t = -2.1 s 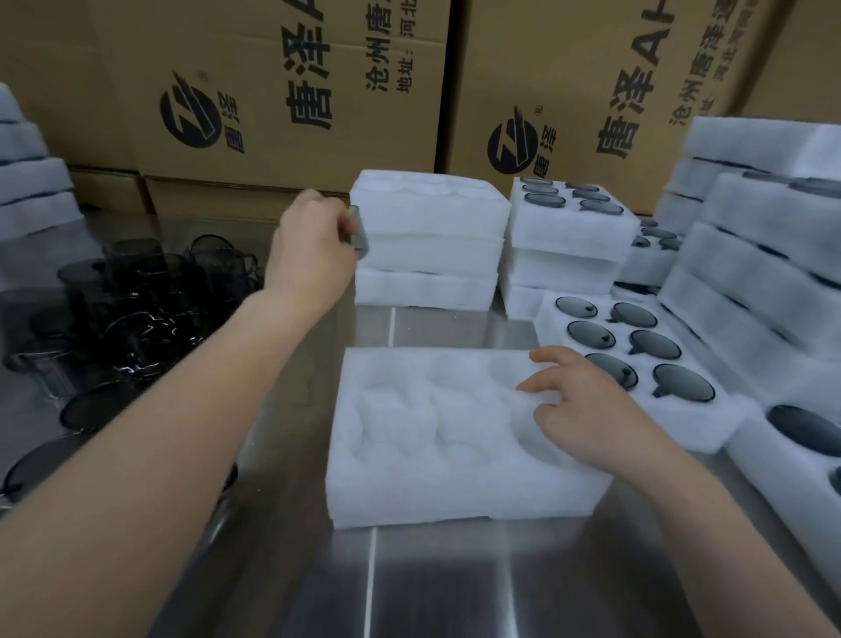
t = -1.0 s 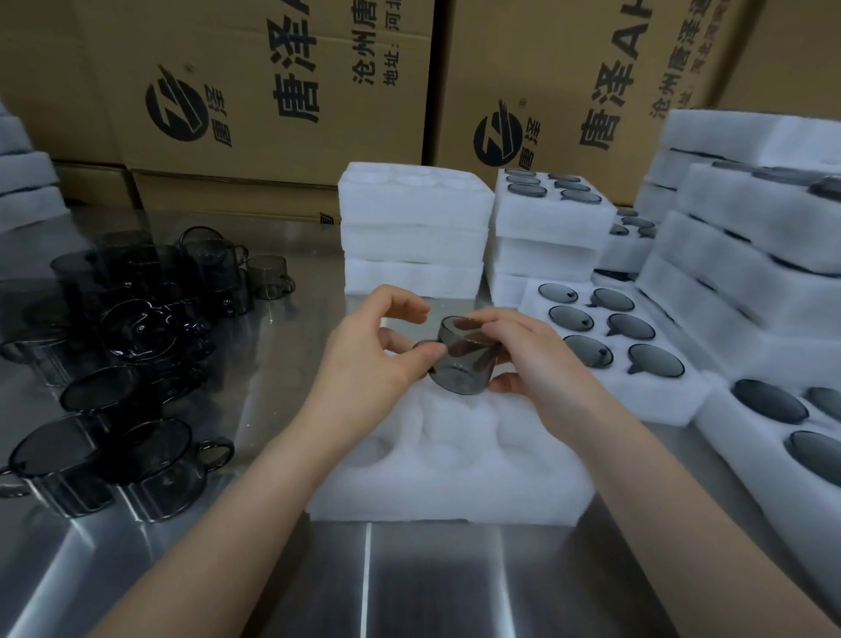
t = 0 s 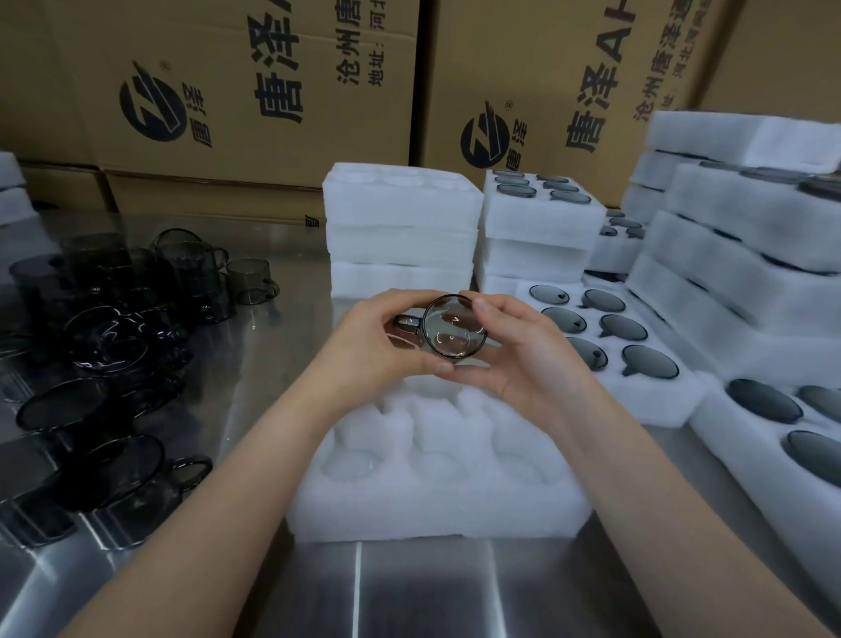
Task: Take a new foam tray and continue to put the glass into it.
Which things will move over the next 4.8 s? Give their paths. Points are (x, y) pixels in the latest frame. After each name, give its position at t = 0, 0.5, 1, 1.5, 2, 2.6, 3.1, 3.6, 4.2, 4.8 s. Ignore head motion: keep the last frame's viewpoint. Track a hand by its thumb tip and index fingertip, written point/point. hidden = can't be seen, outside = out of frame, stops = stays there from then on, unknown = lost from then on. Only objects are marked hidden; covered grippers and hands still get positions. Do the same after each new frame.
smoky glass cup with handle: (452, 328) (461, 341) (469, 346) (446, 323) (458, 337) (446, 327) (438, 316) (453, 348) (442, 335) (431, 306)
left hand: (453, 373)/(453, 293) (454, 388)/(465, 313) (463, 395)/(474, 306) (451, 362)/(448, 299) (449, 384)/(459, 303) (472, 366)/(444, 302) (442, 353)/(435, 278) (455, 394)/(460, 316) (444, 379)/(446, 312) (437, 334)/(433, 277)
right hand: (468, 307)/(457, 308) (462, 305)/(470, 324) (435, 321)/(469, 313) (437, 358)/(434, 308) (469, 303)/(464, 325) (441, 304)/(452, 288) (457, 315)/(451, 277) (458, 294)/(477, 324) (446, 336)/(457, 316) (468, 289)/(461, 329)

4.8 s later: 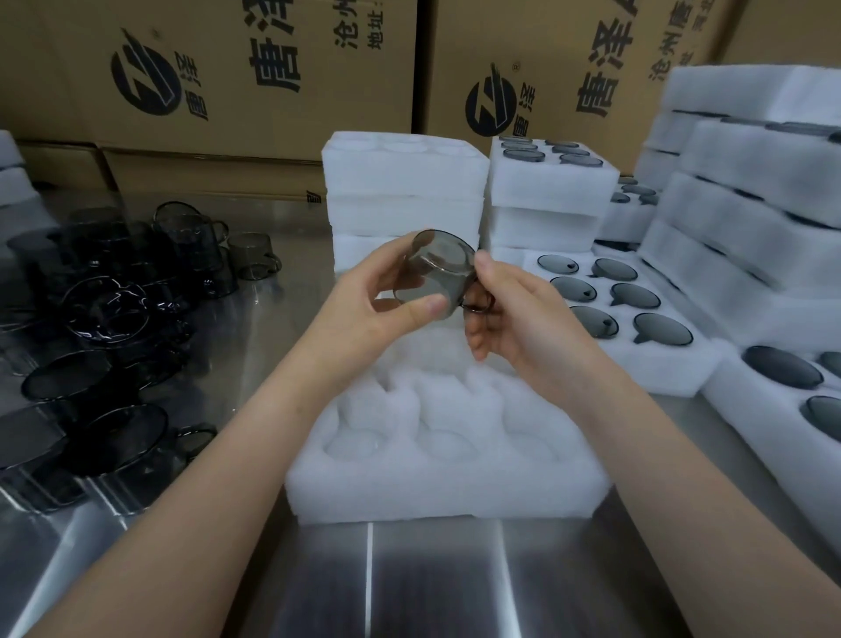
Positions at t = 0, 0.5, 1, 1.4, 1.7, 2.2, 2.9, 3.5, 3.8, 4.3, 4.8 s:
smoky glass cup with handle: (435, 271) (423, 268) (432, 277) (446, 286) (441, 276) (452, 286) (456, 289) (461, 295) (458, 295) (449, 299) (466, 314)
left hand: (441, 300)/(436, 241) (429, 257)/(433, 259) (421, 257)/(460, 282) (441, 290)/(453, 275) (436, 267)/(452, 260) (470, 326)/(458, 241) (462, 338)/(449, 249) (471, 346)/(467, 241) (477, 349)/(471, 225) (476, 336)/(476, 244) (475, 354)/(487, 263)
right hand: (473, 253)/(466, 296) (474, 275)/(445, 280) (465, 267)/(455, 281) (497, 238)/(482, 308) (472, 258)/(451, 240) (462, 258)/(446, 244) (470, 255)/(428, 277) (487, 250)/(446, 265) (469, 256)/(421, 272) (457, 287)/(440, 251) (484, 261)/(455, 245)

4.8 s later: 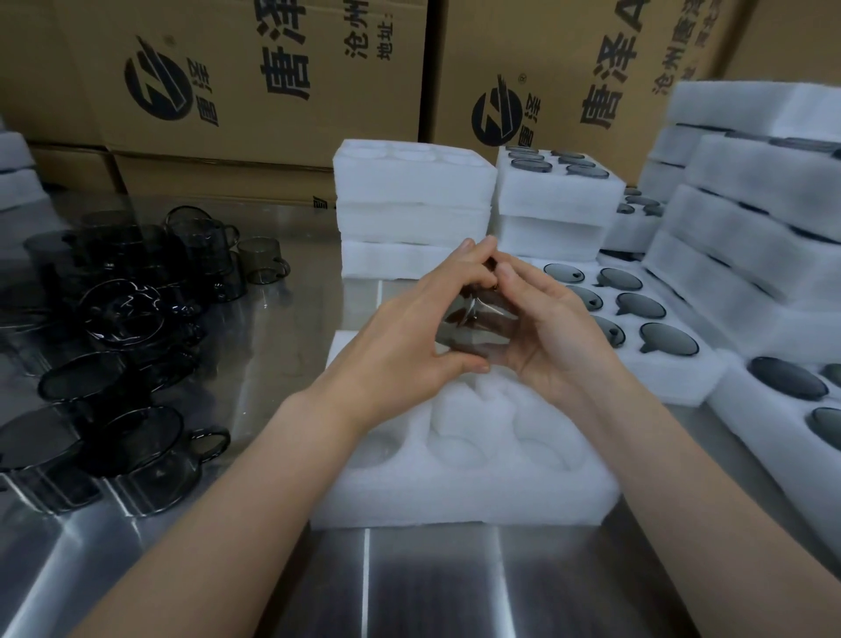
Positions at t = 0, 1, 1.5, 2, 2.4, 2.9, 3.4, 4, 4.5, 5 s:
smoky glass cup with handle: (476, 321) (388, 323) (372, 343) (354, 361) (404, 378) stops
smoky glass cup with handle: (260, 260) (260, 260) (260, 260) (260, 260) (260, 260) (278, 255) (293, 251) (470, 265) (450, 286) (463, 309)
left hand: (485, 361)/(500, 272) (360, 326)/(374, 328) (338, 332)/(371, 326) (334, 314)/(353, 300) (325, 265)/(313, 246) (293, 270)/(273, 251) (297, 263)/(282, 263) (447, 294)/(448, 285) (457, 328)/(447, 250) (463, 350)/(474, 262)
right hand: (496, 269)/(466, 253) (398, 317)/(377, 288) (380, 360)/(328, 318) (337, 382)/(337, 307) (437, 306)/(411, 305) (430, 319)/(407, 325) (433, 317)/(410, 318) (493, 248)/(464, 251) (472, 257)/(450, 274) (424, 283)/(457, 278)

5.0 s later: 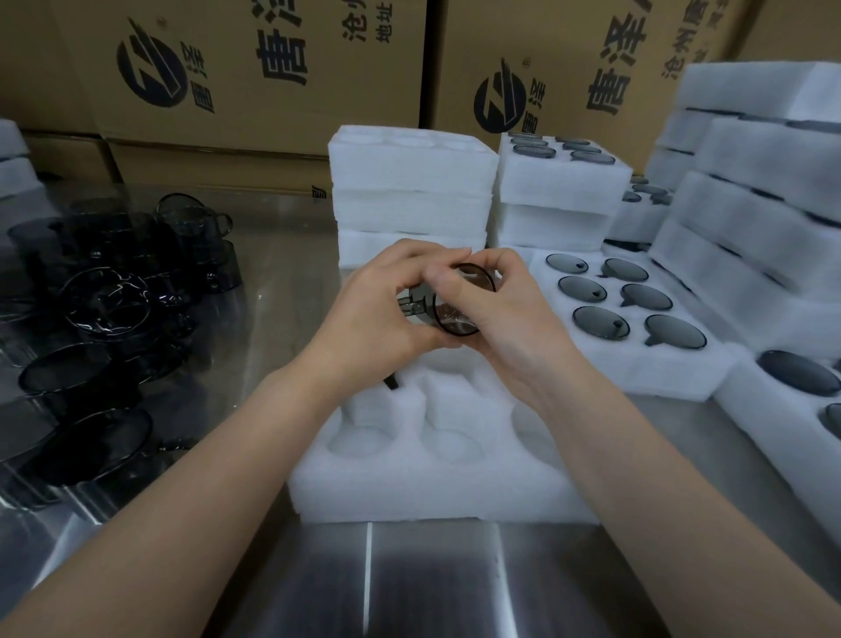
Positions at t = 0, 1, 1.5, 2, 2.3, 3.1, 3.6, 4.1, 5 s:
smoky glass cup with handle: (459, 299) (447, 283) (435, 264) (443, 286) (449, 297) (446, 293) (434, 257) (433, 256) (427, 262)
left hand: (459, 341)/(472, 250) (453, 325)/(451, 236) (442, 307)/(414, 234) (447, 333)/(451, 251) (453, 342)/(459, 249) (454, 340)/(456, 263) (444, 294)/(433, 233) (444, 274)/(431, 236) (414, 239)/(441, 266)
right hand: (419, 271)/(454, 266) (460, 246)/(457, 266) (470, 237)/(439, 229) (418, 275)/(447, 253) (462, 235)/(471, 270) (440, 259)/(460, 266) (461, 245)/(454, 273) (461, 249)/(451, 284) (463, 240)/(448, 283)

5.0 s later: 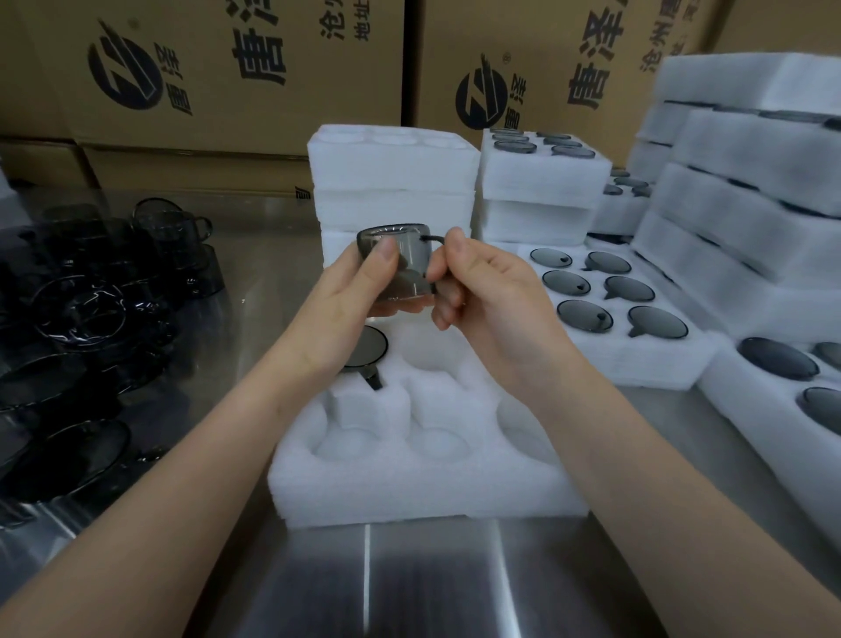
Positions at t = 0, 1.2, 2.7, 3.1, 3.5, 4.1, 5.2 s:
smoky glass cup with handle: (397, 262) (437, 277) (442, 279) (436, 266) (406, 256) (425, 282) (416, 343)
left hand: (394, 239)/(423, 265) (416, 288)/(432, 226) (454, 315)/(437, 238) (440, 290)/(417, 220) (367, 229)/(376, 217) (357, 243)/(385, 255) (354, 273)/(378, 289)
right hand: (443, 238)/(429, 281) (427, 250)/(420, 228) (472, 238)/(434, 241) (482, 234)/(438, 248) (407, 292)/(417, 207) (418, 276)/(430, 239) (417, 357)/(406, 317)

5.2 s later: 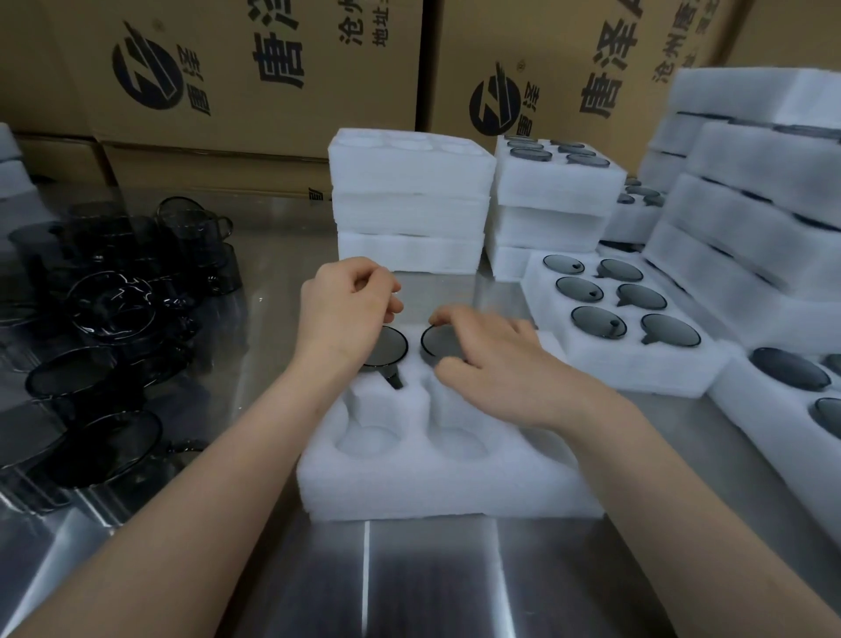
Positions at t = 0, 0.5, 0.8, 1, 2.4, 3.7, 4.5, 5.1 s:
smoky glass cup with handle: (200, 235) (200, 235) (200, 235) (191, 238) (474, 269) (463, 275) (481, 316) (447, 260)
left hand: (375, 275)/(398, 291) (373, 260)/(381, 272) (289, 258)/(256, 229) (261, 260)/(233, 235) (448, 302)/(470, 283) (462, 314)/(453, 244) (453, 340)/(483, 267) (459, 297)/(434, 224)
right hand: (436, 358)/(424, 319) (443, 331)/(412, 307) (442, 337)/(411, 315) (440, 337)/(412, 321) (501, 245)/(471, 246) (446, 316)/(459, 255) (448, 288)/(491, 278) (480, 256)/(475, 308)

